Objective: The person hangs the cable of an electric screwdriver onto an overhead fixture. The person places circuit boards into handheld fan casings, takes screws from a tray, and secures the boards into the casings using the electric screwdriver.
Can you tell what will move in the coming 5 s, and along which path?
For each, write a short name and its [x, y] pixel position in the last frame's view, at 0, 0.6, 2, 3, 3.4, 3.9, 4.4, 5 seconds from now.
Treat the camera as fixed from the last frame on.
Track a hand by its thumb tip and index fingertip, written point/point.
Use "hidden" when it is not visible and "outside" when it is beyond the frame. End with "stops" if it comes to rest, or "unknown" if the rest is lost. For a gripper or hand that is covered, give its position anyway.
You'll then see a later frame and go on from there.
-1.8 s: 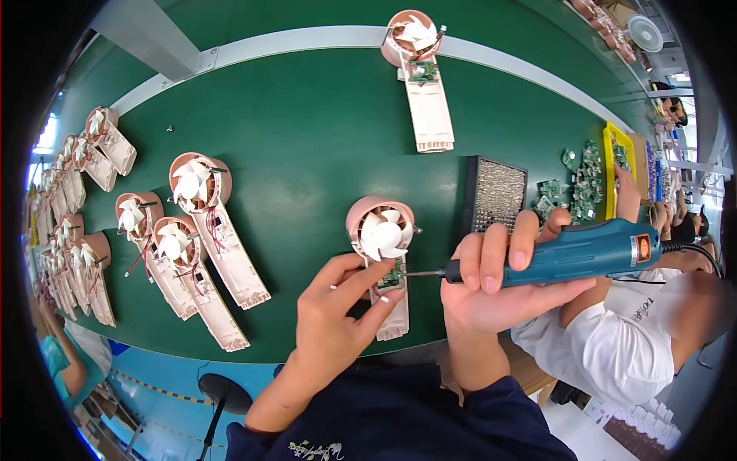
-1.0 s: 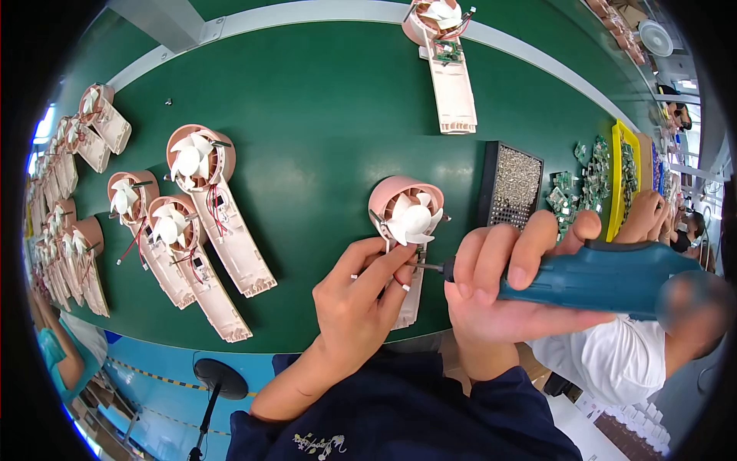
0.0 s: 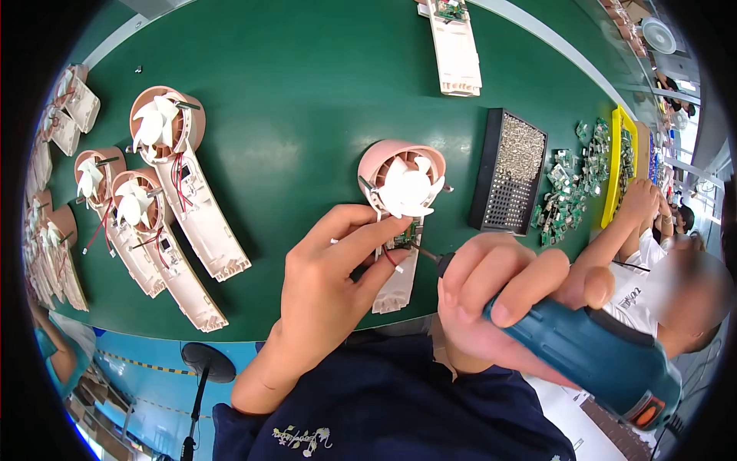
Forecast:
teal electric screwdriver: [564, 340] [598, 326] [620, 281] [557, 353] [551, 356] [545, 365] [547, 376] [544, 387]
pink handheld fan casing: [400, 225] [381, 180] [413, 250] stops
left hand: [398, 253]/[402, 218] [371, 196]/[384, 165] [403, 267]/[414, 237] [413, 274]/[415, 242] [413, 276]/[416, 243] [410, 275]/[416, 244] [401, 277]/[418, 244] [399, 275]/[417, 244]
right hand: [580, 380]/[611, 287] [603, 351]/[608, 288] [648, 306]/[642, 227] [581, 424]/[602, 355] [573, 433]/[591, 362] [556, 447]/[561, 372] [555, 450]/[569, 375] [546, 456]/[550, 384]

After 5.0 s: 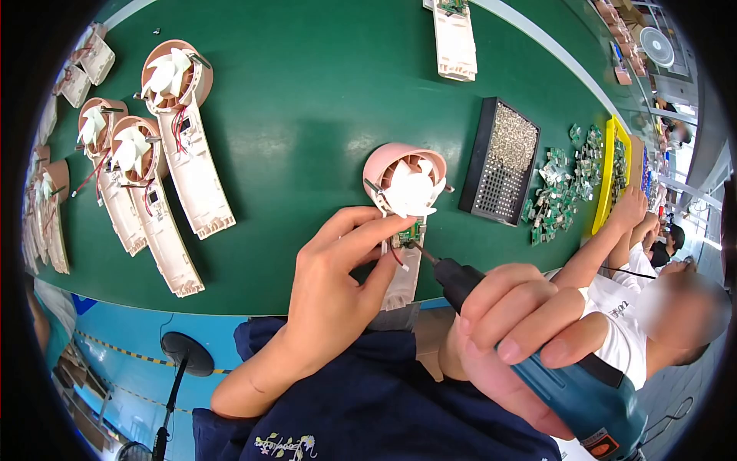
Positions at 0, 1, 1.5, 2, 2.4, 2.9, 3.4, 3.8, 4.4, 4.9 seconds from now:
teal electric screwdriver: [547, 360] [462, 251] [469, 255] [556, 385] [548, 386] [539, 392] [546, 395] [544, 393] [540, 392] [570, 383]
pink handheld fan casing: [403, 226] [395, 245] stops
left hand: [386, 252]/[407, 218] [382, 265]/[391, 231] [381, 269]/[391, 232] [393, 267]/[397, 238] [390, 267]/[396, 237] [389, 267]/[397, 236] [393, 266]/[396, 237] [392, 266]/[396, 237] [393, 266]/[396, 238] [380, 256]/[392, 233]
right hand: [552, 444]/[555, 354] [417, 276]/[415, 237] [446, 271]/[437, 237] [562, 449]/[589, 379] [551, 450]/[574, 367] [538, 459]/[553, 378] [543, 459]/[551, 373] [552, 455]/[550, 375] [550, 457]/[549, 366] [581, 447]/[589, 355]

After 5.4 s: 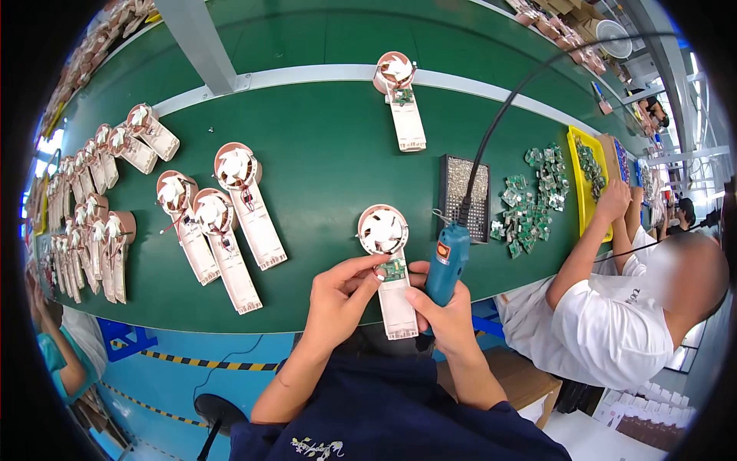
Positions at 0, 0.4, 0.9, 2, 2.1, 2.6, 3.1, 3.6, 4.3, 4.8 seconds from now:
teal electric screwdriver: [443, 277] [434, 271] [432, 265] [423, 267] [425, 266] [425, 264] [423, 263] [422, 265] [468, 246] [525, 280]
pink handheld fan casing: [390, 266] [387, 267] [383, 263] [376, 261] [377, 261] [375, 263] [374, 263] [373, 264] [377, 201] [366, 99]
left hand: [376, 273]/[383, 254] [372, 272]/[378, 256] [369, 266]/[373, 252] [359, 260]/[352, 258] [359, 260]/[352, 259] [359, 261]/[354, 262] [360, 262]/[354, 262] [359, 262]/[355, 262] [361, 195]/[356, 195] [353, 87]/[347, 83]
right hand: [408, 289]/[414, 266] [400, 288]/[399, 270] [400, 283]/[400, 270] [391, 281]/[398, 271] [393, 281]/[398, 272] [390, 283]/[397, 272] [391, 281]/[398, 269] [393, 283]/[401, 273] [441, 262]/[447, 249] [511, 273]/[513, 265]

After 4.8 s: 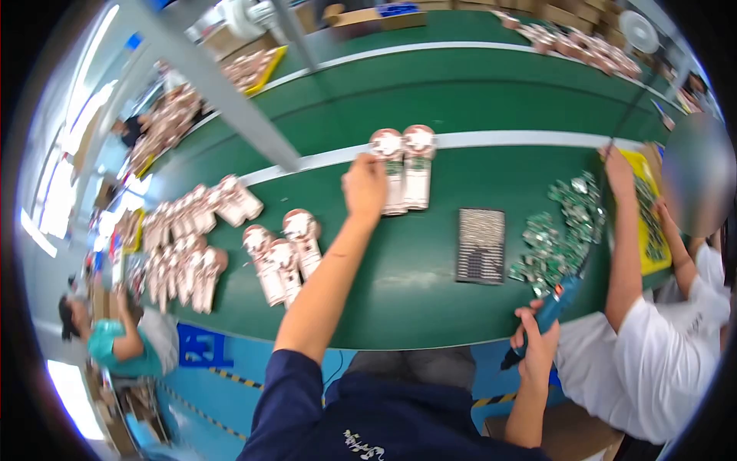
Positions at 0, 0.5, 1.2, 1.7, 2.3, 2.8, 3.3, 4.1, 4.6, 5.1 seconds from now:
teal electric screwdriver: [545, 318] [541, 323] [433, 323] [428, 318] [452, 327] [445, 312] [412, 312] [431, 291] [425, 290] [420, 291]
pink handheld fan casing: [305, 242] [305, 242] [305, 242] [306, 252] [378, 279] [396, 311] stops
small green circuit board: hidden hidden [405, 322] [402, 314] [422, 326] [416, 318] [390, 312] [392, 313] [390, 310] [385, 308]
left hand: [377, 163]/[374, 160] [518, 274]/[532, 257] [394, 310]/[400, 306] [296, 268]/[294, 244] [360, 283]/[366, 275] [376, 309]/[373, 300] [374, 299]/[369, 290] [376, 305]/[371, 300] [378, 308]/[372, 301] [383, 317]/[381, 297]
right hand: [528, 311]/[534, 303] [521, 318]/[527, 311] [410, 331]/[420, 311] [399, 327]/[407, 306] [418, 337]/[425, 314] [415, 331]/[420, 309] [396, 323]/[398, 302] [396, 312]/[410, 303] [391, 307]/[405, 297] [391, 304]/[406, 292]

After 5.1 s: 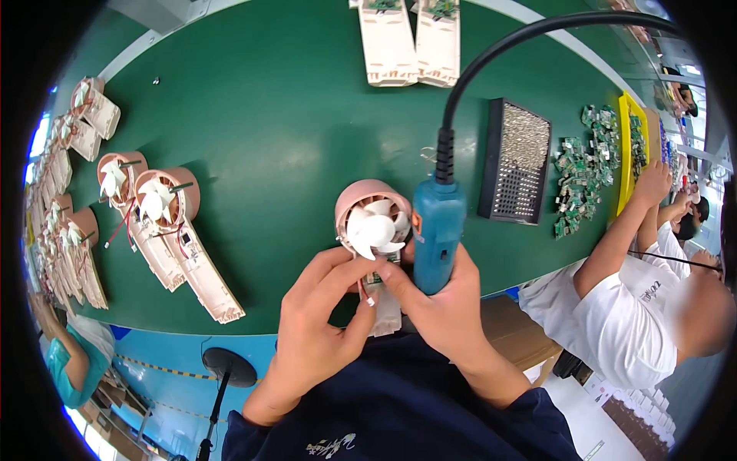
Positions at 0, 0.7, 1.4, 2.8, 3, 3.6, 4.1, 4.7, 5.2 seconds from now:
teal electric screwdriver: [435, 240] [658, 233] [631, 213] [609, 257] [599, 243] [592, 245] [591, 247] [604, 229] [606, 231]
pink handheld fan casing: [378, 260] [440, 206] [449, 179] stops
small green circuit board: [375, 274] [447, 212] [457, 187] stops
left hand: [374, 290]/[370, 260] [435, 230]/[443, 197] [446, 208]/[450, 174] stops
right hand: [386, 266]/[405, 237] [669, 289]/[674, 174] [660, 263]/[639, 128] [640, 283]/[671, 190] [622, 312]/[651, 177] [625, 319]/[646, 163] [621, 304]/[649, 166] [650, 289]/[639, 142] [651, 285]/[639, 148]

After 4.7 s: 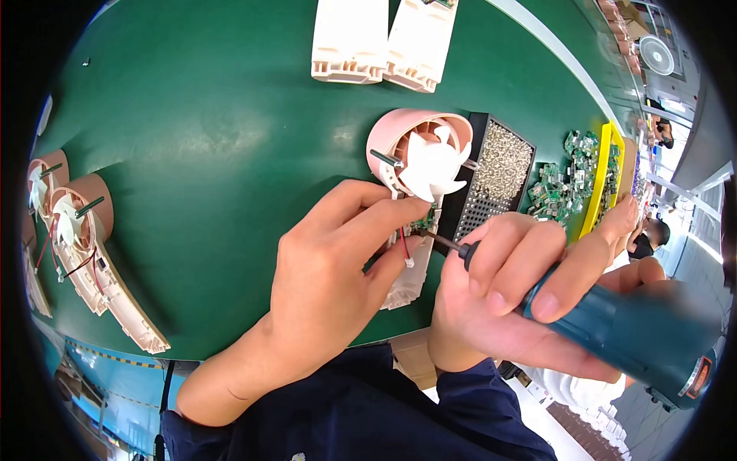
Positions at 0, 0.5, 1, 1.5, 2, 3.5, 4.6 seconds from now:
teal electric screwdriver: [599, 320] [598, 317] [569, 357] [557, 346] [574, 309] [550, 300] [476, 267]
pink handheld fan casing: [416, 209] [416, 209] [416, 209] [272, 225] [223, 18] outside outside
pink handheld fan casing: [105, 262] [105, 262] [105, 262] [105, 262] [105, 262] [109, 264] [313, 260]
small green circuit board: [420, 220] [420, 221] [420, 221] [277, 232] [229, 4] outside outside
small green circuit board: hidden hidden hidden hidden hidden [500, 308] [418, 305]
right hand: [627, 385]/[671, 243] [627, 374]/[666, 244] [561, 430]/[658, 324] [565, 376]/[580, 304] [565, 324]/[573, 288] [511, 333]/[535, 267] [434, 326]/[447, 258]

